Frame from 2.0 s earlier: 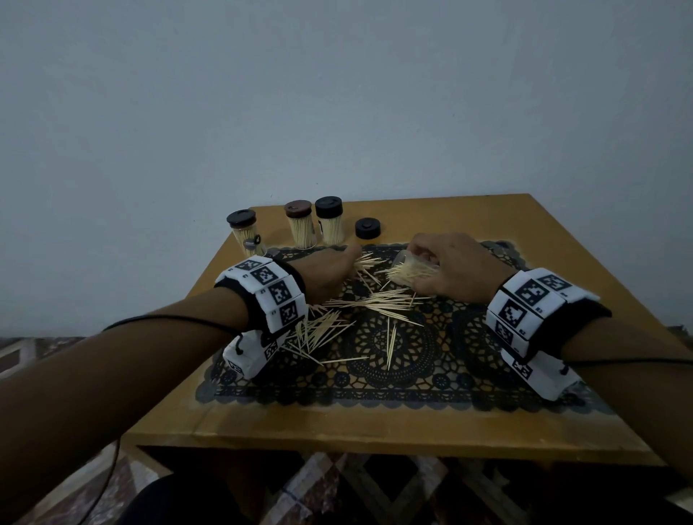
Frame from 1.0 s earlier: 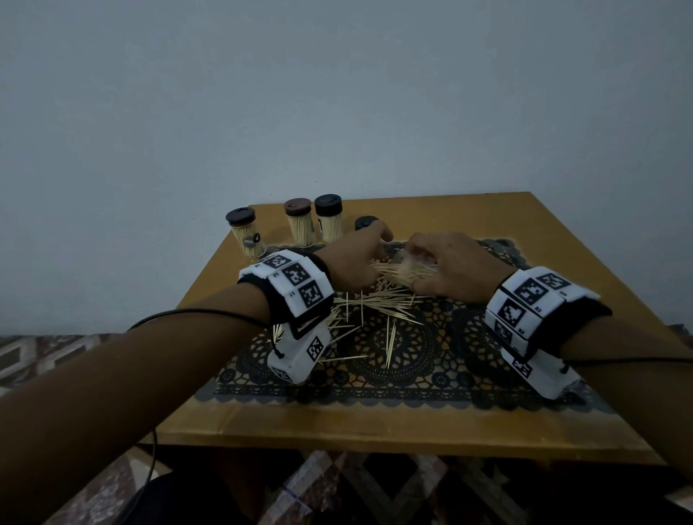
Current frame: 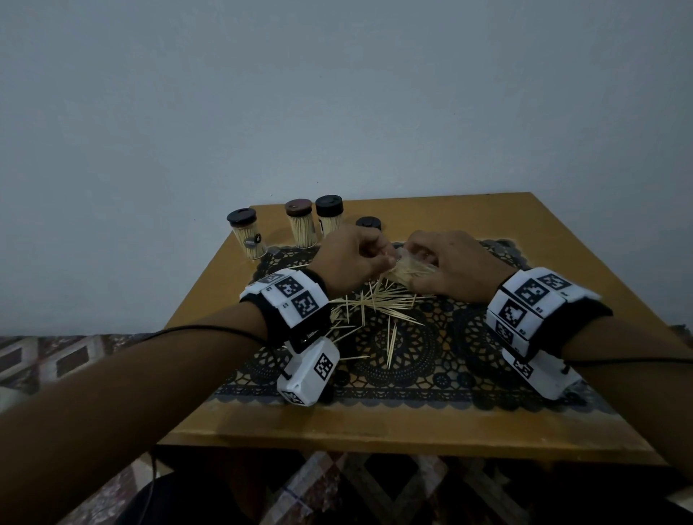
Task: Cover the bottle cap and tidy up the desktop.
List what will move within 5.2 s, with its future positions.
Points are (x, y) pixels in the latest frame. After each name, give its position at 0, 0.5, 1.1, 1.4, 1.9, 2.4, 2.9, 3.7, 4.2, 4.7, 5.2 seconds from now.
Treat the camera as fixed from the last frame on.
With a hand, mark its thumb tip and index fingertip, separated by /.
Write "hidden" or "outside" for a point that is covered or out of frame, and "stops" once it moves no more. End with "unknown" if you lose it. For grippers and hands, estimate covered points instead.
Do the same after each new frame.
clear plastic toothpick bottle: (415, 267) (416, 267) (419, 256) (421, 258) (422, 257) (425, 257) (423, 261) (415, 262) (415, 271) stops
bunch of toothpicks: (390, 301) (390, 301) (390, 301) (392, 301) (399, 303) (386, 280) (385, 259) (388, 264) (390, 272) stops
left hand: (391, 259)/(391, 260) (373, 247)/(380, 255) (366, 250)/(370, 239) (382, 315)/(386, 291) (383, 298)/(397, 294) (375, 280)/(380, 281) (362, 256)/(368, 261) (370, 265)/(375, 240) (374, 281)/(399, 259) (385, 284)/(394, 267) (388, 281)/(392, 258)
right hand: (405, 283)/(406, 258) (406, 285)/(404, 257) (410, 272)/(418, 249) (412, 275)/(420, 252) (413, 275)/(421, 252) (412, 275)/(423, 251) (411, 279)/(421, 254) (405, 280)/(405, 253) stops

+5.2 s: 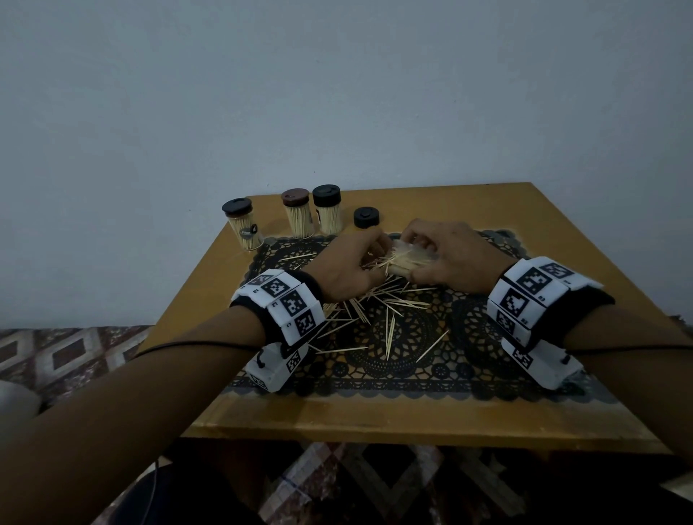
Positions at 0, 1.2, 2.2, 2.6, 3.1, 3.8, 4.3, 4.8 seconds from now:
bunch of toothpicks: hidden (379, 287) (385, 287) (381, 286) (378, 278) (381, 268) (389, 264) (398, 261)
left hand: (387, 271)/(390, 248) (375, 251)/(388, 256) (383, 298)/(367, 286) (372, 290)/(371, 274) (368, 284)/(368, 277) (367, 268)/(361, 275) (372, 258)/(382, 260) (389, 251)/(389, 255)

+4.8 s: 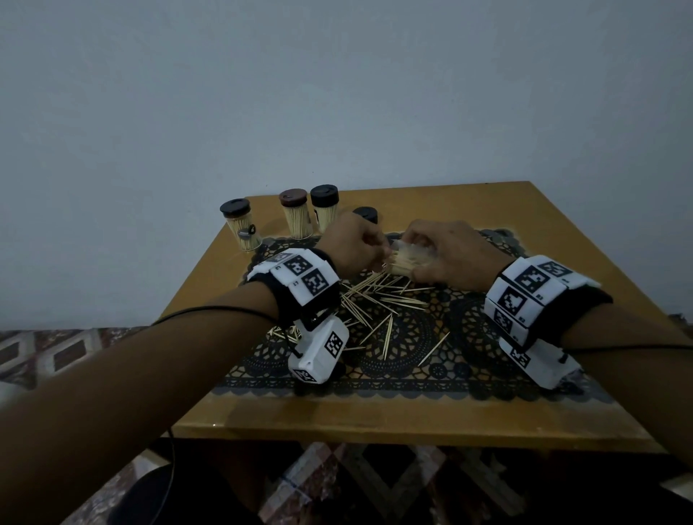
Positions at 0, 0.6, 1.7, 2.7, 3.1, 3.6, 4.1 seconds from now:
bunch of toothpicks: (324, 316) (324, 316) (324, 316) (321, 300) (327, 295) stops
left hand: (386, 251)/(387, 255) (373, 248)/(374, 248) (323, 287)/(331, 271) (333, 318)/(321, 289) (330, 313)/(320, 288) (327, 300)/(302, 284) (314, 307)/(301, 293)

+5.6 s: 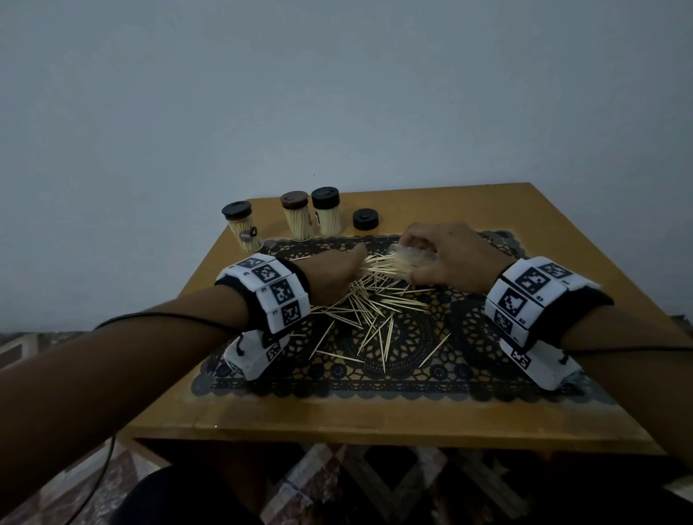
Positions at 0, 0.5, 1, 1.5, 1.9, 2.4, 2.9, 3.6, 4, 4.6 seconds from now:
bunch of toothpicks: (376, 264) (370, 260) (384, 262) (387, 263) (381, 266) (383, 263) (390, 261) hidden hidden hidden
left hand: (351, 277)/(357, 269) (339, 271)/(344, 268) (359, 278)/(364, 266) (362, 274)/(367, 268) (369, 274)/(376, 250) (371, 262)/(367, 260) (381, 260)/(368, 257) (357, 244)/(370, 229) (383, 268)/(395, 256) (360, 323)/(375, 260)
right hand: (405, 281)/(400, 251) (405, 281)/(400, 251) (407, 278)/(403, 247) (406, 281)/(402, 251) (405, 285)/(397, 254) (402, 285)/(396, 254) (401, 286)/(394, 253) (398, 274)/(398, 247) (395, 273)/(397, 248) (400, 266)/(410, 241)

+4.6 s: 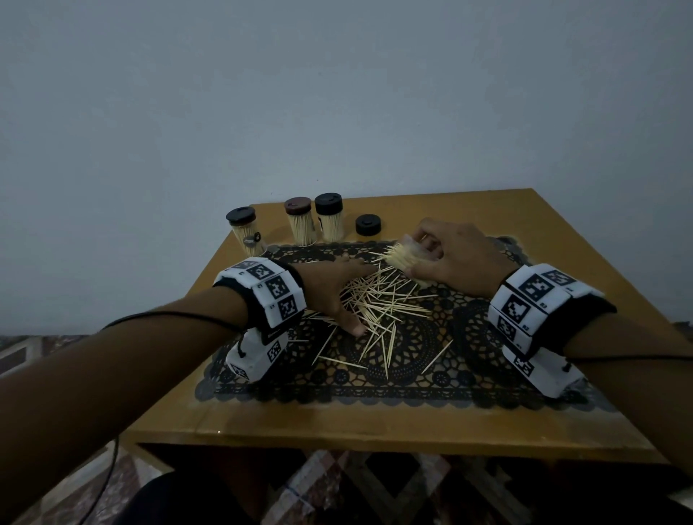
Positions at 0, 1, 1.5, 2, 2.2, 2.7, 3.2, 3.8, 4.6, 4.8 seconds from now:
clear plastic toothpick bottle: (414, 254) (412, 256) (412, 258) (415, 265) stops
bunch of toothpicks: (368, 297) (374, 302) (378, 295) (361, 266) (367, 265) (394, 272) (395, 264) (392, 260) (393, 263) (393, 267)
left hand: (362, 329)/(378, 266) (356, 309)/(364, 296) (363, 297)/(365, 299) (348, 272)/(341, 281) (353, 267)/(352, 274) (380, 273)/(374, 279) (376, 255)/(379, 258) (368, 245)/(371, 245) (383, 277)/(391, 253) (385, 271)/(385, 256)
right hand: (403, 272)/(412, 247) (402, 275)/(410, 250) (404, 275)/(412, 251) (409, 283)/(409, 253) (410, 285)/(407, 256) (406, 290)/(401, 259) (405, 288)/(405, 255) (407, 283)/(406, 248) (403, 286)/(406, 257) (404, 289)/(403, 262)

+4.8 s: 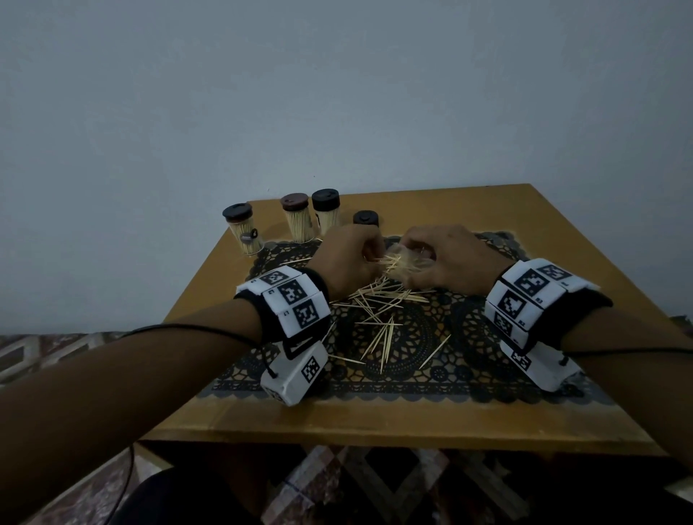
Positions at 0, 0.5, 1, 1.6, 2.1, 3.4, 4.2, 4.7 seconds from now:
clear plastic toothpick bottle: (410, 263) (410, 264) (410, 263) (411, 265) (411, 266) (441, 221) stops
left hand: (383, 266)/(382, 251) (370, 264)/(370, 259) (376, 270)/(371, 257) (389, 261)/(389, 265) (373, 272)/(397, 252) (354, 257)/(346, 264) (434, 342)/(453, 313) (386, 310)/(389, 313)
right hand: (402, 284)/(401, 257) (402, 284)/(401, 256) (402, 285)/(399, 255) (402, 288)/(398, 258) (404, 287)/(399, 257) (421, 234)/(442, 220) stops

